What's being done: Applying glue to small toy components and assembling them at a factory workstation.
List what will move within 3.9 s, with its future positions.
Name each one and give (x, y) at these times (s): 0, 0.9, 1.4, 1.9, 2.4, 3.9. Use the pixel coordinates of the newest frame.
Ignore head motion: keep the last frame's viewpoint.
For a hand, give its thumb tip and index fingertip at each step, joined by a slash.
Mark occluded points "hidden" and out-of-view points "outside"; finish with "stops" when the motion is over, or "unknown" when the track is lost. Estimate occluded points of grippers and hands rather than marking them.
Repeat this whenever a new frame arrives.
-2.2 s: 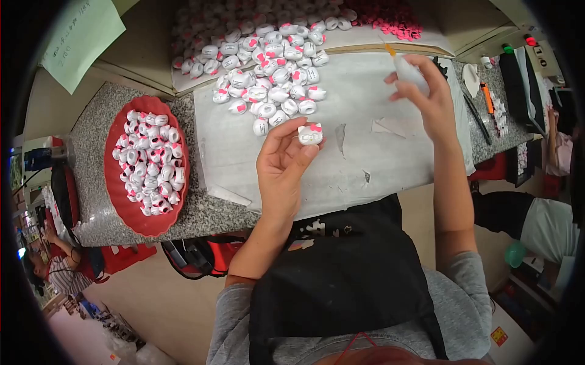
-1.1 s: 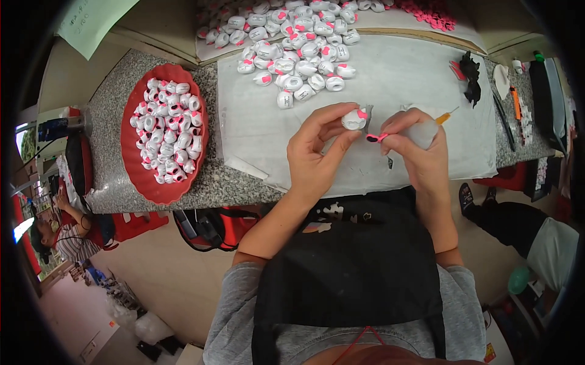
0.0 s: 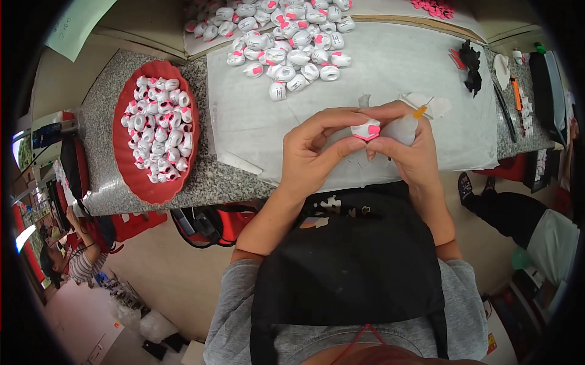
glue bottle with orange needle tip: (402, 130) (410, 133) (410, 132) (406, 147) (417, 151) (460, 147)
white toy head with pink bow: (366, 130) (370, 128) (370, 131) (366, 146) (377, 150) hidden
white toy head with pink bow: (341, 59) (341, 59) (341, 59) (341, 59) (341, 59) (348, 107)
left hand: (359, 143)/(361, 118) (361, 141)/(364, 115) (361, 141)/(366, 119) (363, 159)/(367, 133) (367, 160)/(374, 137) (349, 124)/(342, 88)
right hand: (370, 145)/(366, 112) (376, 140)/(370, 115) (378, 142)/(371, 117) (370, 158)/(371, 128) (382, 158)/(385, 133) (454, 161)/(473, 130)

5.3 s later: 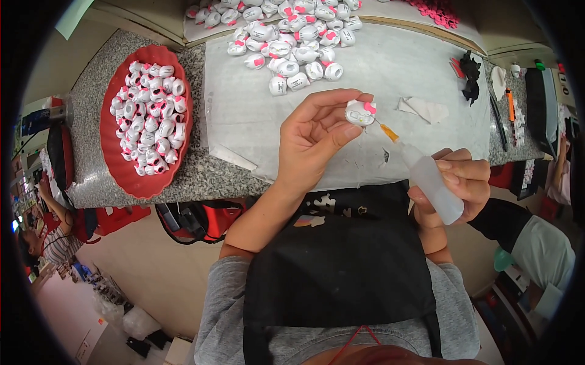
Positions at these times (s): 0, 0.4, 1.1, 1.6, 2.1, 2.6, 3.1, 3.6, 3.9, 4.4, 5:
glue bottle with orange needle tip: (432, 185) (430, 188) (426, 188) (460, 123) outside (434, 77) (427, 120) (418, 125) (413, 133) (415, 143) (416, 142)
white toy head with pink bow: (360, 112) (362, 113) (361, 114) (342, 104) (347, 102) (358, 113) (366, 117) (370, 119) (367, 122) (379, 141) (380, 135)
tiny pink toy sunglasses: hidden hidden hidden hidden hidden (398, 79) (386, 111) (375, 126) (369, 130) (383, 149) (379, 143)
left hand: (357, 129)/(353, 92) (360, 131)/(357, 94) (362, 131)/(362, 100) (344, 123)/(334, 87) (349, 119)/(340, 85) (359, 129)/(356, 94) (366, 134)/(366, 103) (365, 132)/(368, 105) (366, 138)/(368, 107) (372, 149)/(380, 131) (371, 147)/(379, 122)
right hand: (401, 194)/(445, 179) (390, 199)/(441, 179) (395, 195)/(437, 179) (445, 125)/(462, 106) (410, 1)/outside (415, 79)/(410, 75) (396, 117)/(400, 113) (388, 129)/(392, 123) (379, 136)/(390, 120) (378, 153)/(382, 126) (382, 147)/(384, 122)

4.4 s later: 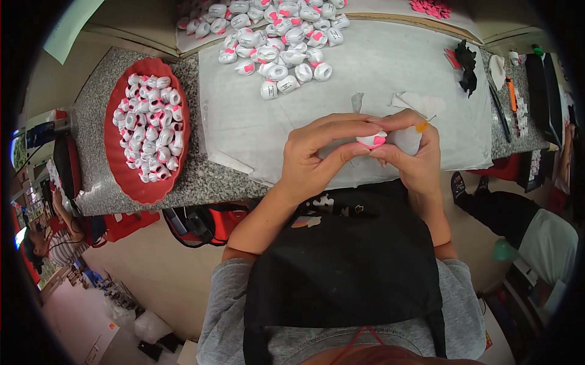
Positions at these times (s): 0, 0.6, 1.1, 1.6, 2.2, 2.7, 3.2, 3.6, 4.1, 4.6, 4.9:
glue bottle with orange needle tip: (409, 139) (409, 137) (405, 133) (423, 129) (419, 119) (455, 119) (430, 164) (426, 168) (429, 170) (425, 169) (422, 168)
white toy head with pink bow: (323, 72) (323, 72) (323, 72) (323, 72) (338, 84) (352, 96) (352, 105) (353, 106) (354, 107) stops
left hand: (364, 147)/(371, 128) (363, 145)/(370, 119) (360, 141)/(369, 120) (194, 116)/(161, 105) (316, 88)/(335, 73) (357, 113)/(352, 84) (357, 123)/(346, 89) (357, 125)/(347, 90) (358, 126)/(349, 91) (359, 125)/(349, 91) (360, 128)/(353, 96)
right hand: (371, 151)/(373, 123) (375, 145)/(376, 119) (370, 146)/(371, 123) (394, 128)/(400, 91) (418, 135)/(415, 103) (454, 124)/(459, 110) (403, 181)/(443, 156) (400, 181)/(441, 160) (396, 179)/(444, 164) unknown

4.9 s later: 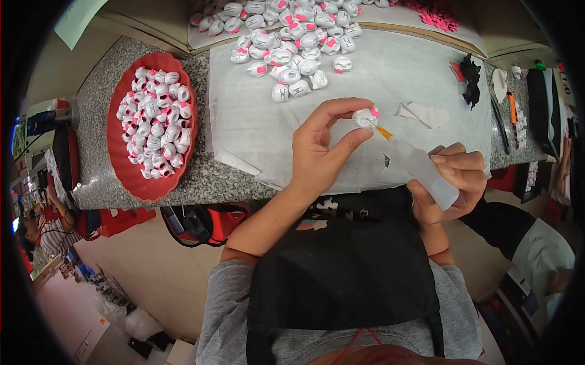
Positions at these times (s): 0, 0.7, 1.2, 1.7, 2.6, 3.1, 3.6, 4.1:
glue bottle with orange needle tip: (428, 176) (428, 166) (422, 3) (443, 49) (427, 136) (419, 134) (410, 138) (416, 141)
white toy head with pink bow: (366, 118) (361, 114) (343, 104) (350, 111) (361, 115) (374, 124) (378, 135) (382, 133)
tiny pink toy sunglasses: hidden hidden hidden hidden (385, 132) (374, 131) (377, 143) (379, 141)
left hand: (368, 135)/(363, 104) (359, 129)/(357, 102) (346, 122)/(333, 93) (350, 129)/(340, 97) (359, 130)/(353, 99) (369, 136)/(371, 111) (370, 145)/(374, 118) (374, 146)/(379, 120)
right hand: (401, 185)/(443, 171) (406, 173)/(446, 160) (414, 13)/(418, 4) (422, 46)/(424, 45) (394, 137)/(399, 132) (383, 136)/(389, 126) (376, 149)/(380, 121) (384, 148)/(385, 124)

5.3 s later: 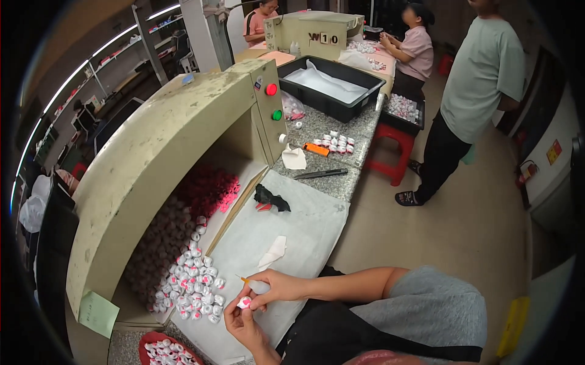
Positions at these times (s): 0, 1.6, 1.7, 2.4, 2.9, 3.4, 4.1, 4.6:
glue bottle with orange needle tip: (259, 287) (278, 278) (273, 276) (232, 280) (257, 275) (269, 262) (271, 295) (272, 282)
white toy head with pink bow: (219, 283) (219, 283) (219, 283) (235, 289) (246, 293) stops
right hand: (252, 306)/(243, 300) (270, 292)/(263, 287) (266, 290)/(259, 286) (239, 284)/(227, 276) (253, 283)/(249, 275) (272, 271)/(268, 252) (273, 310)/(271, 286) (273, 296)/(273, 270)

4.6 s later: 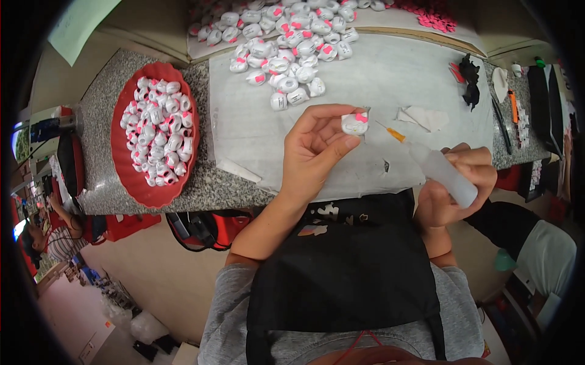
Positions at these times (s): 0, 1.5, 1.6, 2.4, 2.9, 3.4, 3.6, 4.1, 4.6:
glue bottle with orange needle tip: (446, 176) (459, 115) (459, 115) (459, 115) (459, 115) (459, 115) (459, 115) (471, 134) (482, 153)
white toy head with pink bow: (355, 123) (345, 106) stops
translucent plastic bottle: hidden (512, 57) (515, 59) (562, 120) (538, 119) hidden hidden hidden hidden
black rag: (470, 80) (470, 80) (470, 80) (470, 80) (470, 80) (470, 80) (470, 80) (470, 80) (480, 71)
left hand: (356, 141)/(348, 110) (375, 176)/(379, 146) (374, 175)/(378, 146) (374, 179)/(384, 161) (375, 176)/(386, 157) (390, 180)/(403, 166) (396, 181)/(408, 167) (438, 92)/(446, 78) (480, 75)/(471, 72)
right hand: (419, 183)/(463, 168) (499, 56)/(505, 47) (502, 58)/(508, 51) (561, 119)/(564, 122) (538, 111)/(543, 114) (545, 115)/(547, 105) (481, 127)/(487, 108) (467, 133)/(475, 114) (481, 144)/(482, 125)

